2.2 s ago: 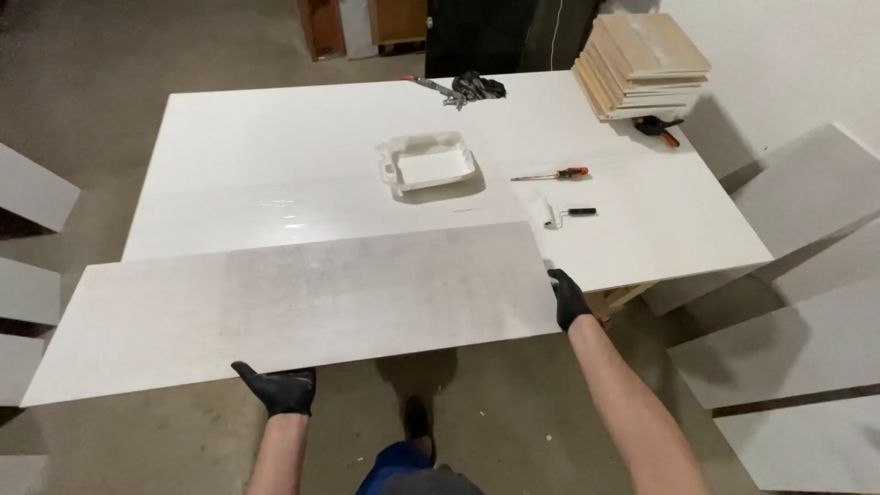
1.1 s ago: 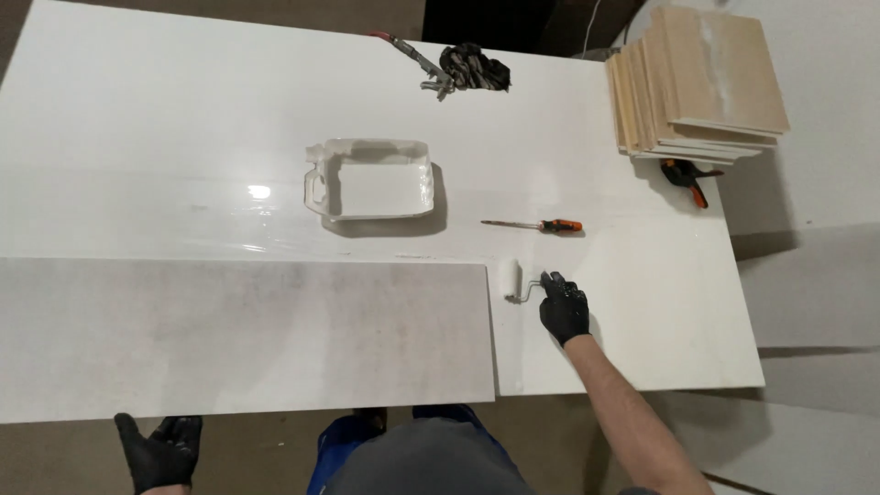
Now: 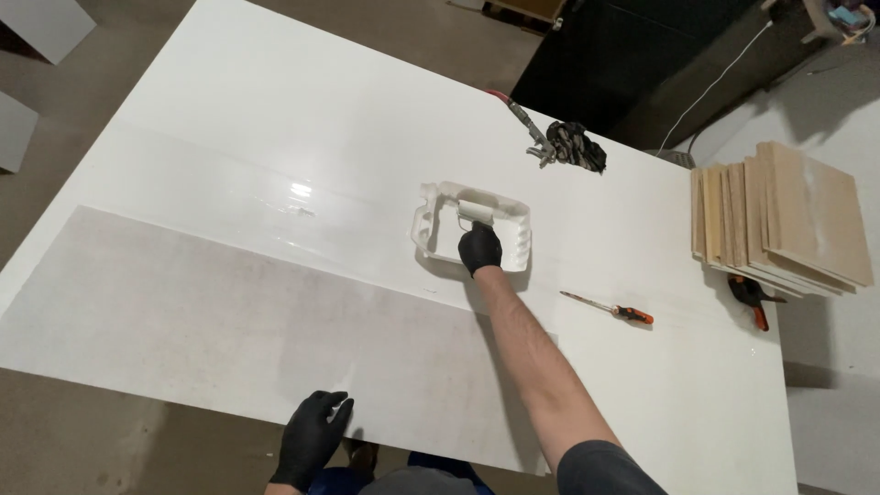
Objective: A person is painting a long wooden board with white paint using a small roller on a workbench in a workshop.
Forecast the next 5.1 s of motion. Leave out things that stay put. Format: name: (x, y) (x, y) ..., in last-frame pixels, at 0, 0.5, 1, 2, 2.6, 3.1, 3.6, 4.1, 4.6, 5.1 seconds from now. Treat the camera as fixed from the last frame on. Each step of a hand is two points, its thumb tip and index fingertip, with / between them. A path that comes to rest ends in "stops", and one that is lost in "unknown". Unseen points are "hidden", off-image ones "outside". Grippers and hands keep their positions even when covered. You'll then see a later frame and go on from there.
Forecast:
small paint roller: (474, 217) (474, 213) (470, 219) (470, 218) (491, 232) (546, 359) (543, 354) (492, 334) (517, 357) (545, 379)
left hand: (349, 404)/(348, 396) (332, 415)/(332, 408) (335, 417)/(335, 410) (340, 421)/(337, 413) (340, 402)/(333, 387) (354, 400)/(295, 359) (354, 402)/(294, 360) (359, 404)/(297, 360) (345, 407)/(290, 360) (355, 398)/(295, 352)
right hand: (474, 238)/(467, 231) (480, 233)/(477, 224) (474, 240)/(470, 232) (479, 235)/(473, 235) (506, 255)/(499, 240) (557, 373)/(546, 358) (557, 367)/(541, 355) (506, 343)/(489, 331) (516, 372)/(499, 359) (530, 401)/(527, 383)

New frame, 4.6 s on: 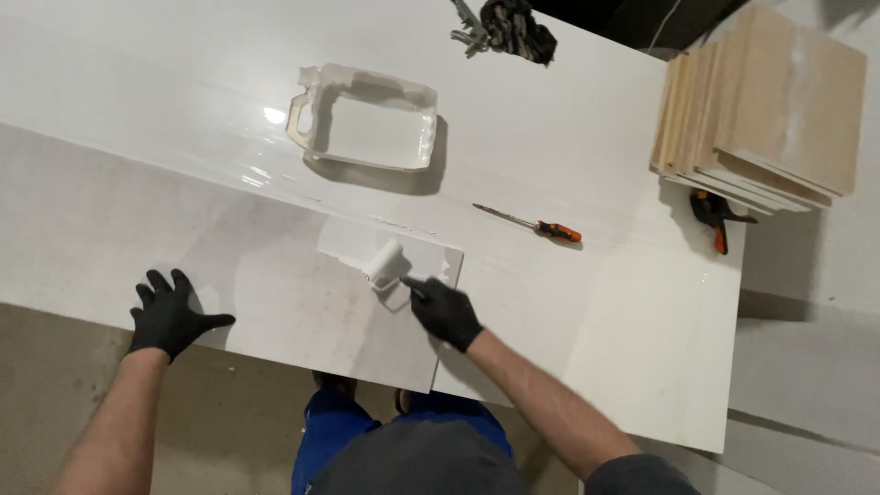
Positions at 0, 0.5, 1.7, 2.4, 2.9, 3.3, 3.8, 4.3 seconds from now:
small paint roller: (393, 272) (435, 292) (430, 321) (407, 387) (423, 374) (419, 372) (361, 359) (324, 330)
left hand: (234, 321)/(175, 273) (240, 312)/(180, 265) (243, 311)/(184, 264) (236, 313)/(176, 263) (235, 314)/(175, 263) (239, 312)/(177, 264) (233, 310)/(186, 267) (196, 292)/(173, 268)
right hand: (412, 291)/(400, 278) (430, 322)/(433, 304) (420, 354)/(427, 334) (394, 432)/(405, 406) (452, 389)/(437, 379) (444, 387)/(443, 379) (389, 375)/(386, 366) (349, 342)/(345, 331)

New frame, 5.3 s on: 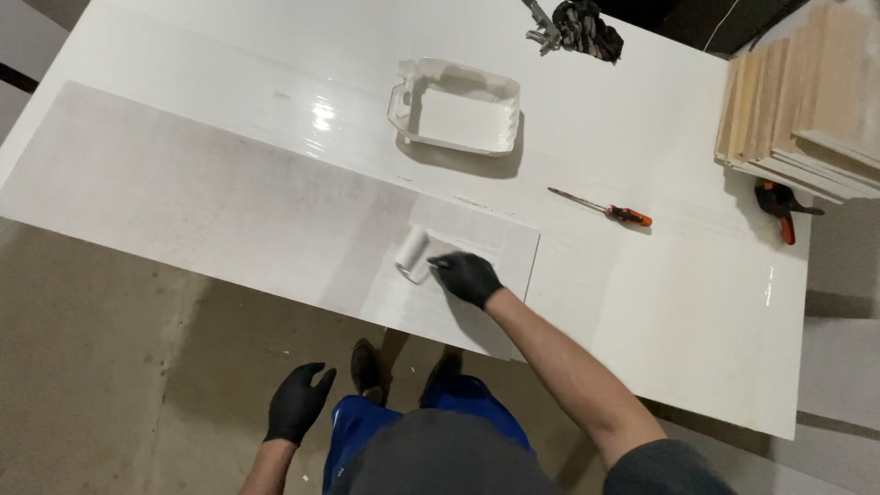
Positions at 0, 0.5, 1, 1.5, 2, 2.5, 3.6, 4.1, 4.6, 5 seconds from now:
small paint roller: (418, 256) (449, 253) (495, 256) (505, 239) (376, 191) (446, 219) (521, 238) (493, 242) (290, 172) (399, 213)
left hand: (334, 370)/(325, 364) (320, 379)/(310, 376) (312, 388)/(301, 388) (306, 417)/(290, 419) (338, 368)/(328, 360) (254, 353)/(250, 352) (397, 349)/(388, 341) (428, 378)/(421, 369) (379, 390)/(373, 378) (389, 377)/(383, 366)
right hand: (432, 267)/(428, 262) (465, 263)/(460, 257) (521, 267)/(508, 258) (533, 244)/(518, 239) (400, 195)/(389, 194) (477, 228)/(461, 222) (550, 245)/(534, 240) (522, 246)/(507, 244) (311, 174)/(305, 176) (427, 215)/(413, 211)

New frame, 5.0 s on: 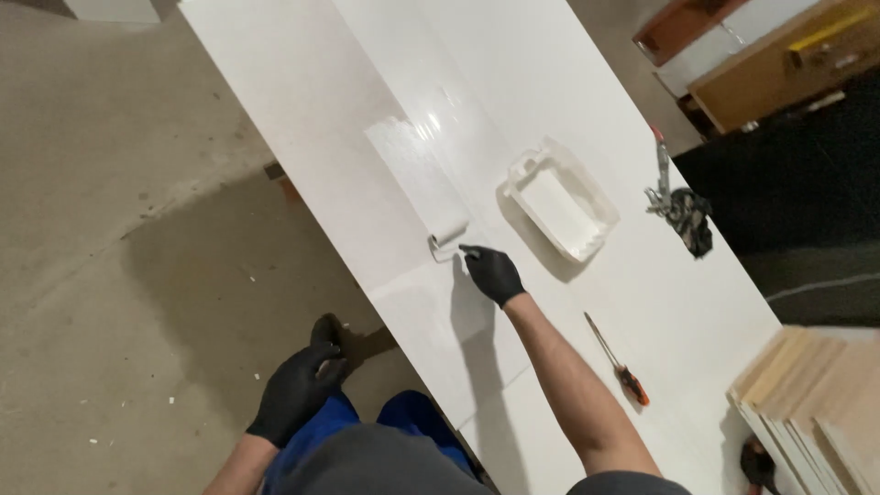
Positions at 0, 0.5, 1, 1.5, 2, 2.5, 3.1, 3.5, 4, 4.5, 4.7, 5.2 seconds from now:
small paint roller: (450, 239) (516, 375) (407, 201) (424, 236) (500, 382) (383, 195) (442, 312) (485, 399) (359, 188) (415, 292) (468, 387) (409, 313)
left hand: (342, 363)/(342, 350) (407, 408)/(400, 388) (358, 380)/(351, 364) (356, 369)/(353, 364) (404, 409)/(397, 391) (367, 386)/(361, 373) (371, 384)/(366, 372) (401, 415)/(394, 396) (354, 387)/(347, 373) (358, 385)/(353, 368) (391, 407)/(385, 389) (374, 404)/(366, 389)
right hand: (471, 258)/(460, 247) (541, 395)/(530, 379) (425, 219)/(416, 208) (436, 251)/(432, 242) (525, 411)/(514, 392) (400, 214)/(391, 205) (459, 334)/(452, 320) (507, 430)/(497, 410) (372, 204)/(367, 197) (434, 314)/(426, 300) (488, 420)/(478, 400) (426, 338)/(419, 323)

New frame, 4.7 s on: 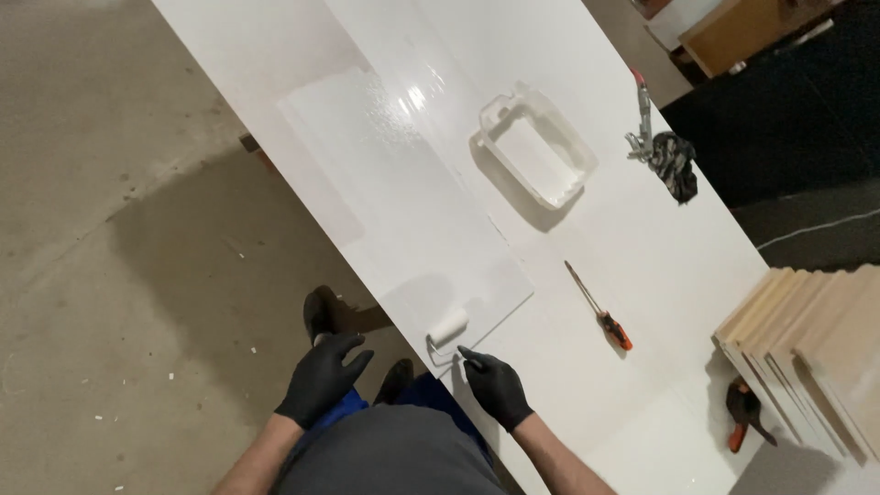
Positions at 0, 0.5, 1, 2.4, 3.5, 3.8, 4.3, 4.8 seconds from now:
small paint roller: (448, 337) (386, 267) (297, 141) (280, 148) (380, 265) (352, 226) (397, 280) (327, 176)
left hand: (369, 355)/(364, 341) (352, 354)/(346, 342) (304, 334)/(301, 323) (298, 336)/(298, 325) (317, 339)/(318, 345) (328, 347)/(322, 337) (321, 342)/(317, 329) (320, 345)/(318, 333)
right hand: (469, 367)/(459, 349) (404, 290)/(397, 277) (310, 155)/(308, 150) (298, 165)/(292, 161) (400, 290)/(392, 277) (367, 244)/(360, 233) (418, 308)/(408, 292) (337, 192)/(335, 185)

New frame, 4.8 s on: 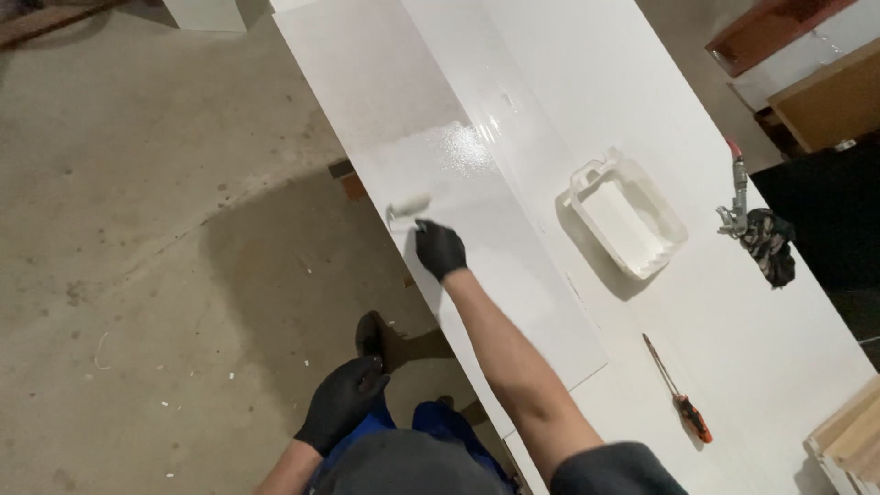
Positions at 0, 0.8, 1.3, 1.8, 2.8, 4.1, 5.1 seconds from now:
small paint roller: (410, 213) (453, 272) (485, 323) (437, 202) (446, 163) (542, 293) (443, 328)
left hand: (385, 377)/(382, 363) (397, 381)/(395, 362) (387, 375)/(384, 362) (387, 374)/(381, 362) (380, 376)/(376, 363) (376, 386)/(372, 372) (374, 400)/(367, 384)
right hand: (417, 229)/(415, 221) (465, 296)/(460, 283) (501, 352)/(493, 335) (447, 217)/(440, 209) (459, 179)/(446, 174) (558, 313)/(549, 303) (456, 355)/(449, 341)

